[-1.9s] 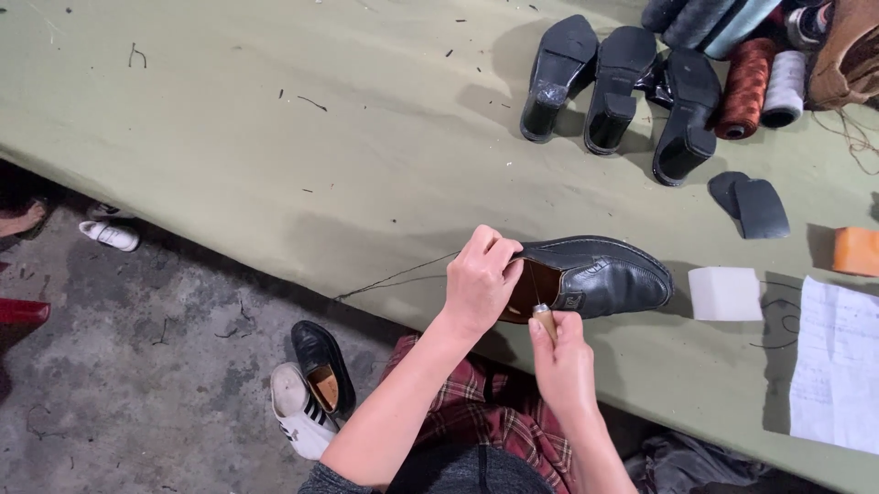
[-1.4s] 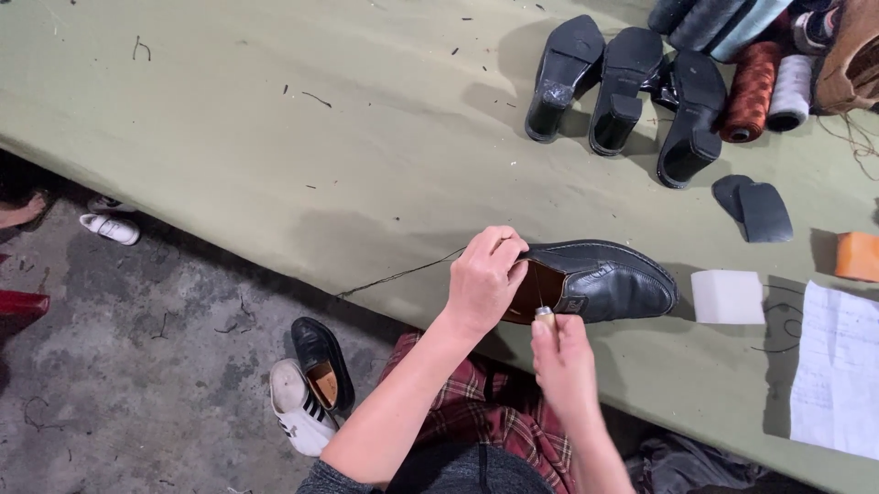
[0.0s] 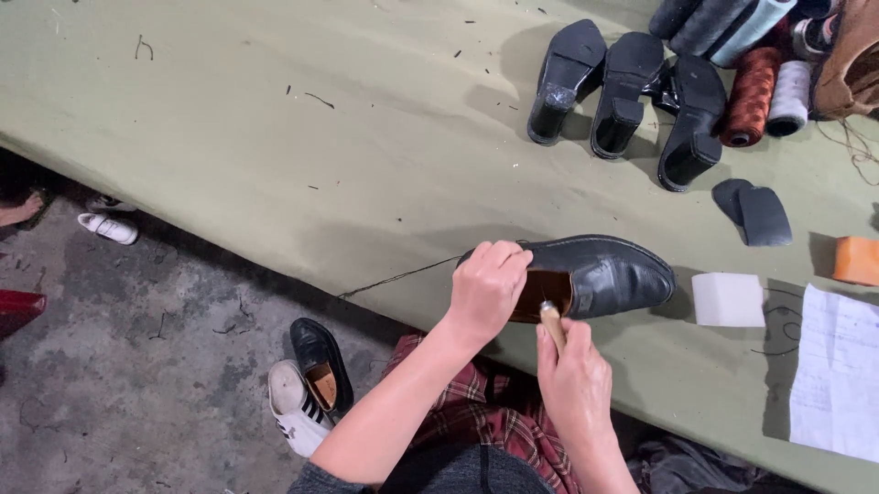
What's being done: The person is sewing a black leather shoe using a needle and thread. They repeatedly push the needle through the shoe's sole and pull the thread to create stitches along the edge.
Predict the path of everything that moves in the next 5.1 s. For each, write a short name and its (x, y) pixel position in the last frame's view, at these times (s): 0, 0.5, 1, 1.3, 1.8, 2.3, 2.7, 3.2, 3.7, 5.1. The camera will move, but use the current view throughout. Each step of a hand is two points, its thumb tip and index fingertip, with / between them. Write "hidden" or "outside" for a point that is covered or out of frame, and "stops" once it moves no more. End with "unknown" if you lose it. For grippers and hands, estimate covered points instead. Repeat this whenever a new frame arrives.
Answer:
black leather loafer: (570, 279) (573, 297) (573, 302) (575, 297) (576, 286) (566, 265) stops
wooden-handled stitching awl: (551, 318) (539, 347) (540, 358) (544, 351) (544, 335) (546, 278) (549, 280) (548, 274) (546, 276) (631, 307)
left hand: (515, 252)/(526, 258) (526, 290)/(530, 295) (512, 291)/(528, 294) (507, 285)/(527, 286) (514, 270)/(531, 264) (503, 233)/(517, 233) (501, 232)/(516, 233) (509, 236)/(514, 234) (506, 233)/(517, 232) (498, 242)/(510, 232)
right hand: (542, 333)/(561, 332) (538, 350)/(527, 369) (552, 346)/(528, 373) (537, 348)/(538, 378) (542, 338)/(526, 353) (545, 300)/(549, 282) (549, 308)/(553, 283) (544, 295)/(549, 284) (548, 299)/(547, 278) (636, 326)/(639, 302)

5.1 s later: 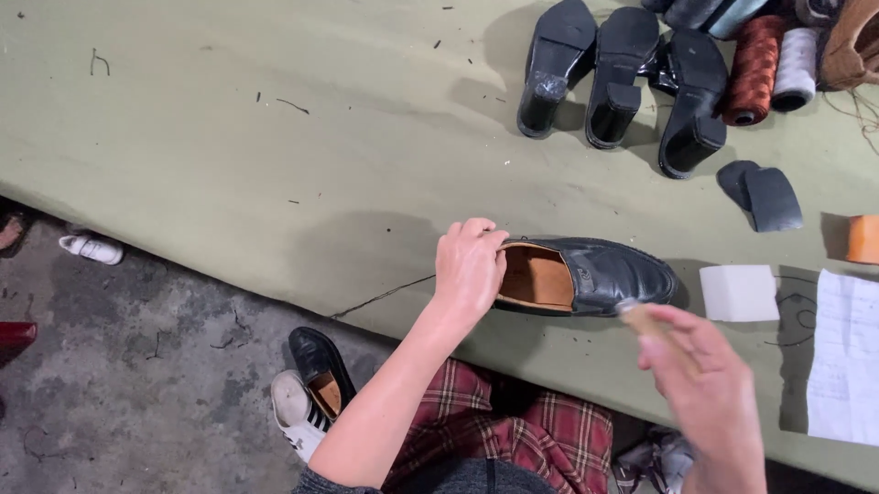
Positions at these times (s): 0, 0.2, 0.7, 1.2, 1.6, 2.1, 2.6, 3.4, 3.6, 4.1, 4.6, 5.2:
black leather loafer: (567, 276) (569, 279) (570, 313) (564, 337) (564, 335) (564, 332) (563, 335) (559, 329) (561, 329) (561, 337) (555, 279) (559, 273)
wooden-handled stitching awl: (637, 317) (655, 322) (615, 355) (585, 383) (594, 378) (599, 366) (598, 365) (600, 358) (602, 358) (627, 395) (558, 342) (537, 296)
black sewing thread: (386, 294) (386, 294) (386, 294) (386, 294) (398, 311) (395, 322) (394, 331) (396, 345) (364, 354) stops
left hand: (493, 249)/(505, 238) (493, 249)/(509, 243) (502, 312)/(514, 313) (512, 365)/(511, 355) (501, 309)/(506, 323) (502, 295)/(508, 313) (489, 315)/(497, 325) (498, 322)/(503, 323) (497, 335)/(502, 322) (503, 353)/(506, 333) (476, 258)/(487, 269) (482, 252)/(497, 256)
right hand: (644, 338)/(646, 310) (664, 349)/(633, 325) (569, 365)/(584, 385) (554, 360)/(572, 384) (555, 357)/(572, 383) (559, 350)/(579, 374) (559, 349)/(579, 377) (558, 346)/(578, 371) (559, 344)/(582, 371) (573, 391)/(592, 407) (559, 365)/(560, 323) (541, 310)/(538, 289)

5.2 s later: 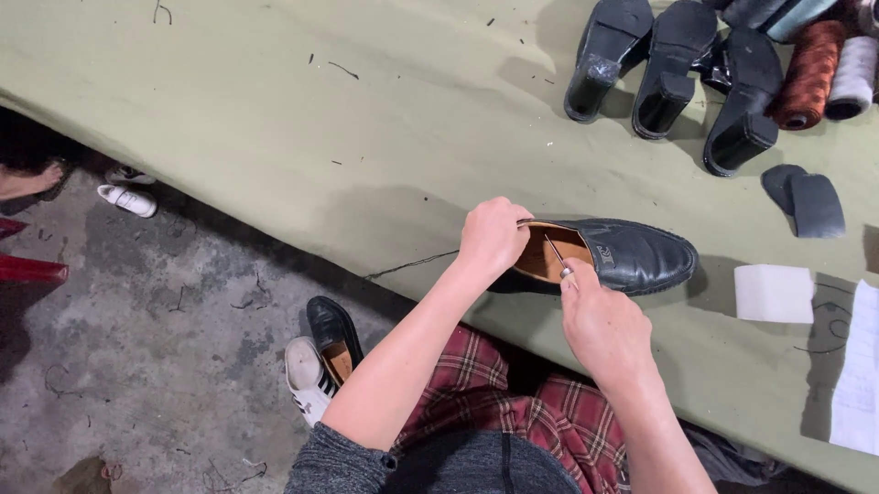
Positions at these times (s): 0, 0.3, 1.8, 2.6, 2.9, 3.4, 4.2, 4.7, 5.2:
wooden-handled stitching awl: (567, 273) (562, 270) (553, 260) (547, 253) (550, 255) (549, 255) (541, 249) (541, 247) (542, 260)
left hand: (515, 228)/(529, 234) (518, 221)/(530, 224) (523, 219)/(526, 216) (523, 218)/(531, 214) (521, 221)/(532, 221) (524, 219)/(523, 229) stops
right hand: (571, 286)/(569, 267) (564, 284)/(564, 266) (556, 274)/(559, 264) (562, 292)/(558, 265) (566, 281)/(564, 264) (546, 268)/(559, 274) (555, 268)/(555, 265) (551, 270)/(556, 262) (539, 270)/(551, 271)

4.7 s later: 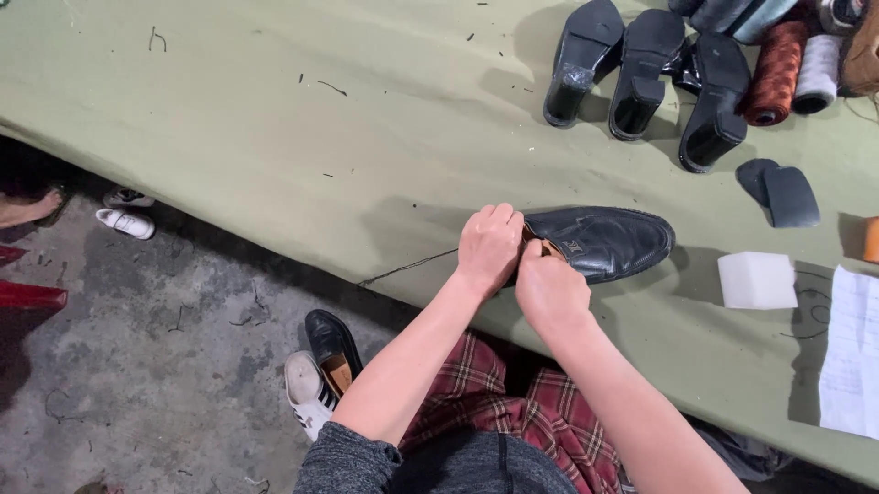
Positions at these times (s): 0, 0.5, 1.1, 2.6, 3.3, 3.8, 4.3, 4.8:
black leather loafer: (574, 246) (571, 248) (574, 259) (563, 267) (558, 239) stops
wooden-handled stitching awl: (526, 247) (526, 259) (537, 304) (531, 332) (539, 283) (528, 250) (522, 247) (521, 247)
left hand: (510, 224)/(511, 233) (509, 223)/(510, 234) (513, 261)/(526, 261) (507, 272)/(518, 278) (488, 227)/(502, 209) (486, 215)/(494, 207) stops
right hand: (537, 268)/(541, 261) (524, 268)/(536, 269) (529, 311)/(547, 293) (537, 330)/(516, 322) (532, 296)/(543, 276) (523, 262)/(539, 256) (518, 262)/(537, 265) (518, 262)/(536, 268)

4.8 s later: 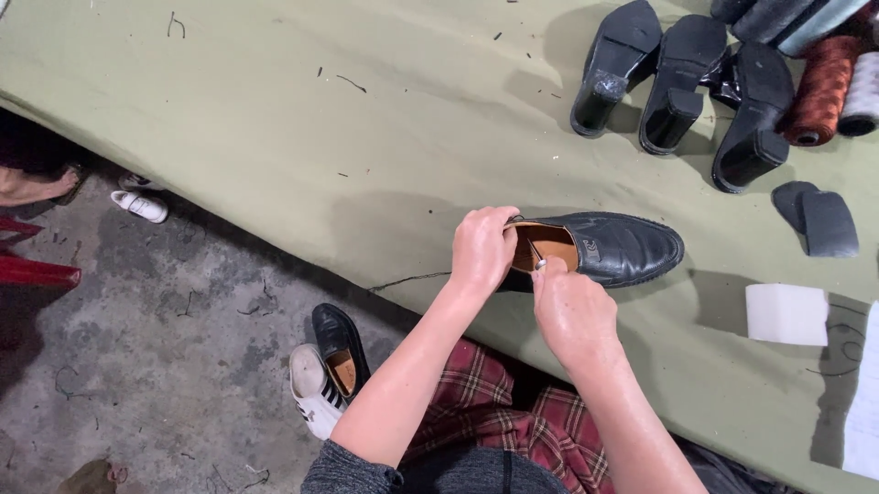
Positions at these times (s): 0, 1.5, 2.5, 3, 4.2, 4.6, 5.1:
black leather loafer: (580, 251) (581, 249) (579, 248) (579, 248) (595, 280) (591, 294) (606, 314)
wooden-handled stitching awl: (541, 263) (541, 256) (529, 252) hidden (552, 328) (550, 347) (557, 370)
left hand: (507, 230)/(514, 219) (515, 229)/(514, 230) (518, 231)/(516, 234) (516, 228)/(517, 234) (536, 291)/(543, 283) (539, 314)/(549, 313) (561, 342)/(570, 345)
right hand: (538, 280)/(555, 287) (533, 264)/(555, 270) (548, 272)/(552, 258) (547, 266)/(553, 256) (533, 327)/(549, 324) (537, 349)/(552, 339) (549, 363)/(561, 355)

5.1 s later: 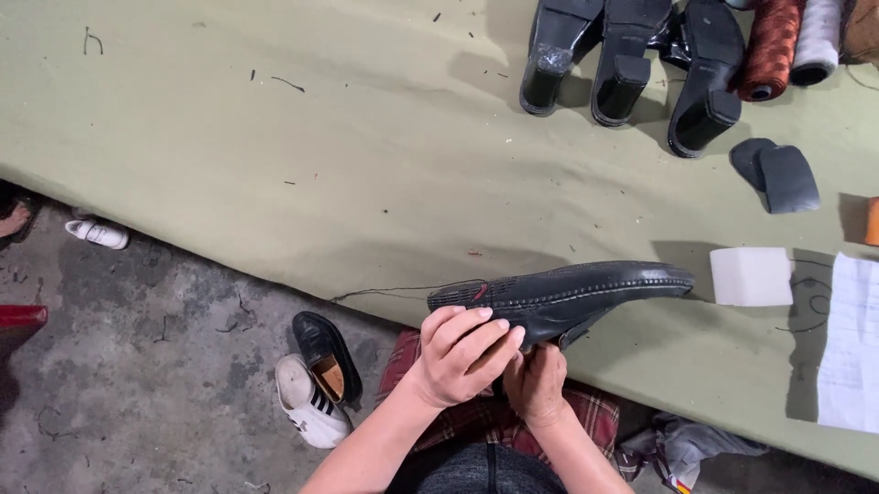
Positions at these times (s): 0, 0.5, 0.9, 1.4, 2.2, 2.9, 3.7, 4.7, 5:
black leather loafer: (554, 302) (544, 272) (538, 263) (541, 259) stops
wooden-handled stitching awl: (527, 355) (513, 304) (504, 291) (504, 282) (506, 286) (503, 284) (502, 283) (496, 271) (502, 273)
left hand: (511, 336)/(520, 337) (461, 265)/(478, 254) (456, 243)/(468, 234) (461, 253)/(468, 233) (460, 250)/(467, 247) (460, 251)/(464, 243) (462, 252)/(463, 245) (462, 246)/(464, 256) (464, 245)/(465, 261)
right hand: (519, 350)/(530, 341) (505, 320)/(517, 289) (495, 308)/(514, 296) (496, 295)/(515, 287) (502, 301)/(517, 283) (500, 299)/(515, 283) (497, 296)/(512, 279) (506, 296)/(511, 283) (496, 285)/(516, 286)

